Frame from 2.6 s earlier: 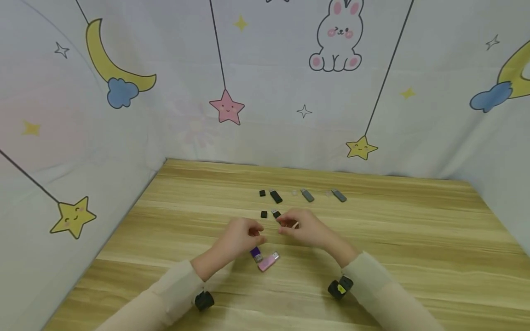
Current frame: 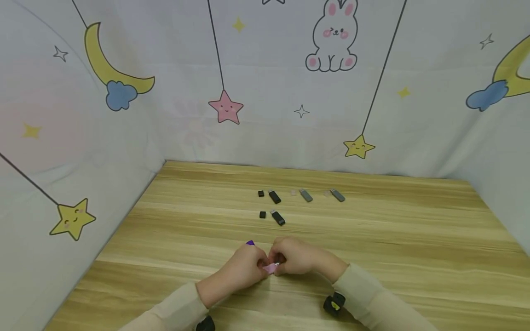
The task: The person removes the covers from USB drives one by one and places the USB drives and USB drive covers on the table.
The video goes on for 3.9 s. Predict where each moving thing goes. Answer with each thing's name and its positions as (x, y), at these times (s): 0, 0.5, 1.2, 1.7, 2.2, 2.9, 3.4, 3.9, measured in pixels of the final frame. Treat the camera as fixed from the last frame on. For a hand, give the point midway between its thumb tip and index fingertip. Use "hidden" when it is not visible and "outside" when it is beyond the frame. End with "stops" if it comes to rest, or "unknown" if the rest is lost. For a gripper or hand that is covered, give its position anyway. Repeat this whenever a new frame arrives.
pink USB drive: (270, 268) (271, 268) (275, 260) (277, 252) (278, 248) (280, 246) (283, 252) (284, 258)
left hand: (265, 269) (264, 272) (268, 265) (272, 256) (274, 251) (275, 246) (273, 242) (275, 247)
right hand: (269, 266) (269, 267) (272, 256) (272, 246) (272, 242) (272, 238) (273, 245) (272, 255)

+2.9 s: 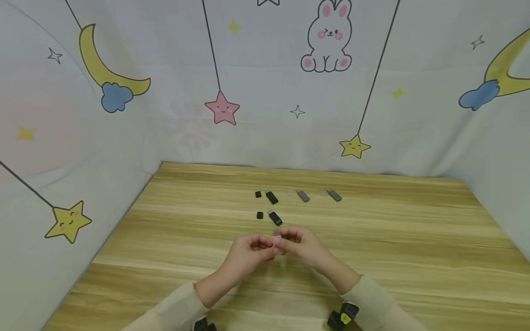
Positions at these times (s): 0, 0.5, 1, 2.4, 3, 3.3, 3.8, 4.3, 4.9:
pink USB drive: (277, 246) (280, 252) (281, 258) (283, 259) (285, 260) (285, 261) (287, 262) (290, 252) (301, 231)
clear USB cap: (277, 234) (275, 242) (273, 247) (275, 254) (277, 259) (278, 260) (279, 261) (280, 250) (279, 226)
left hand: (272, 246) (270, 242) (273, 247) (275, 253) (278, 255) (279, 258) (279, 259) (278, 247) (277, 224)
right hand: (269, 238) (270, 245) (269, 255) (274, 256) (275, 260) (275, 262) (276, 262) (279, 251) (290, 231)

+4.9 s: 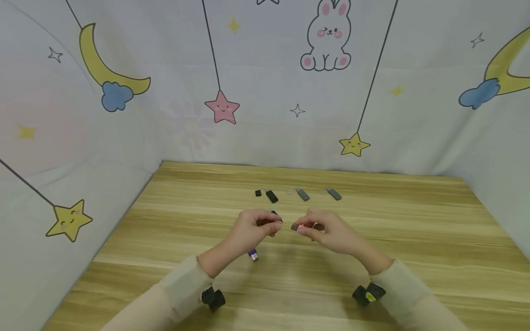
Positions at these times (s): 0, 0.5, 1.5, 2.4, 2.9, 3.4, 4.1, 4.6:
pink USB drive: (301, 229) (310, 211) (312, 194) (315, 202) (313, 207) (311, 212) stops
clear USB cap: (279, 223) (284, 209) (294, 192) (296, 195) (297, 199) (295, 203) (294, 207) (294, 208)
left hand: (278, 222) (281, 208) (290, 190) (293, 194) (294, 197) (291, 202) (290, 207) (289, 207)
right hand: (291, 228) (301, 211) (303, 192) (304, 197) (303, 202) (302, 207) stops

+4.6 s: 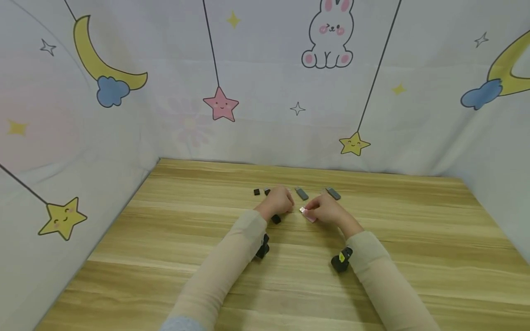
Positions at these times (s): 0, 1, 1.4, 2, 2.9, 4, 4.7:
left hand: (288, 207) (289, 205) (290, 198) (284, 198) (251, 224) (244, 251) (243, 255)
right hand: (299, 211) (301, 209) (303, 198) (291, 196) (261, 218) (248, 238) (246, 240)

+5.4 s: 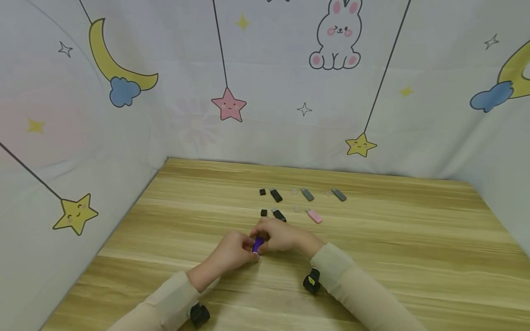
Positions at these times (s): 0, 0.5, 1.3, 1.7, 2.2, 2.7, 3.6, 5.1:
purple USB drive: (258, 245) (259, 245) (262, 248) (267, 250) (278, 251) (285, 260) (288, 269) (292, 271)
clear USB cap: (255, 254) (254, 254) (254, 252) (259, 251) (268, 252) (274, 260) (278, 269) (283, 271)
left hand: (254, 253) (253, 255) (252, 256) (257, 253) (267, 254) (273, 262) (278, 273) (282, 275)
right hand: (250, 244) (252, 246) (257, 250) (263, 251) (270, 253) (272, 261) (276, 272) (280, 275)

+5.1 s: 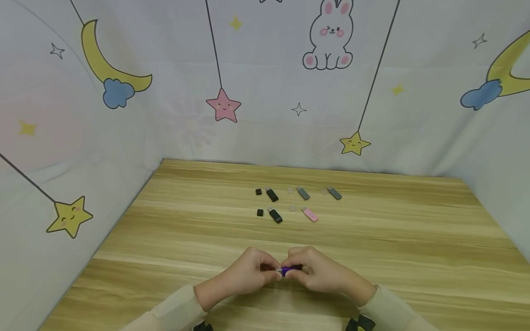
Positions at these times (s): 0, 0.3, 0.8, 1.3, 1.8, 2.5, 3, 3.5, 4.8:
purple USB drive: (288, 269) (288, 269) (293, 262) (310, 236) (327, 214) (340, 194) (342, 187) (343, 188) (345, 206)
clear USB cap: (279, 270) (278, 270) (275, 263) (277, 241) (288, 217) (307, 197) (319, 190) (325, 193) (331, 202)
left hand: (278, 274) (277, 274) (275, 264) (276, 241) (286, 219) (304, 198) (315, 190) (321, 193) (326, 202)
right hand: (277, 274) (277, 272) (280, 262) (299, 237) (317, 215) (330, 196) (334, 189) (336, 189) (337, 203)

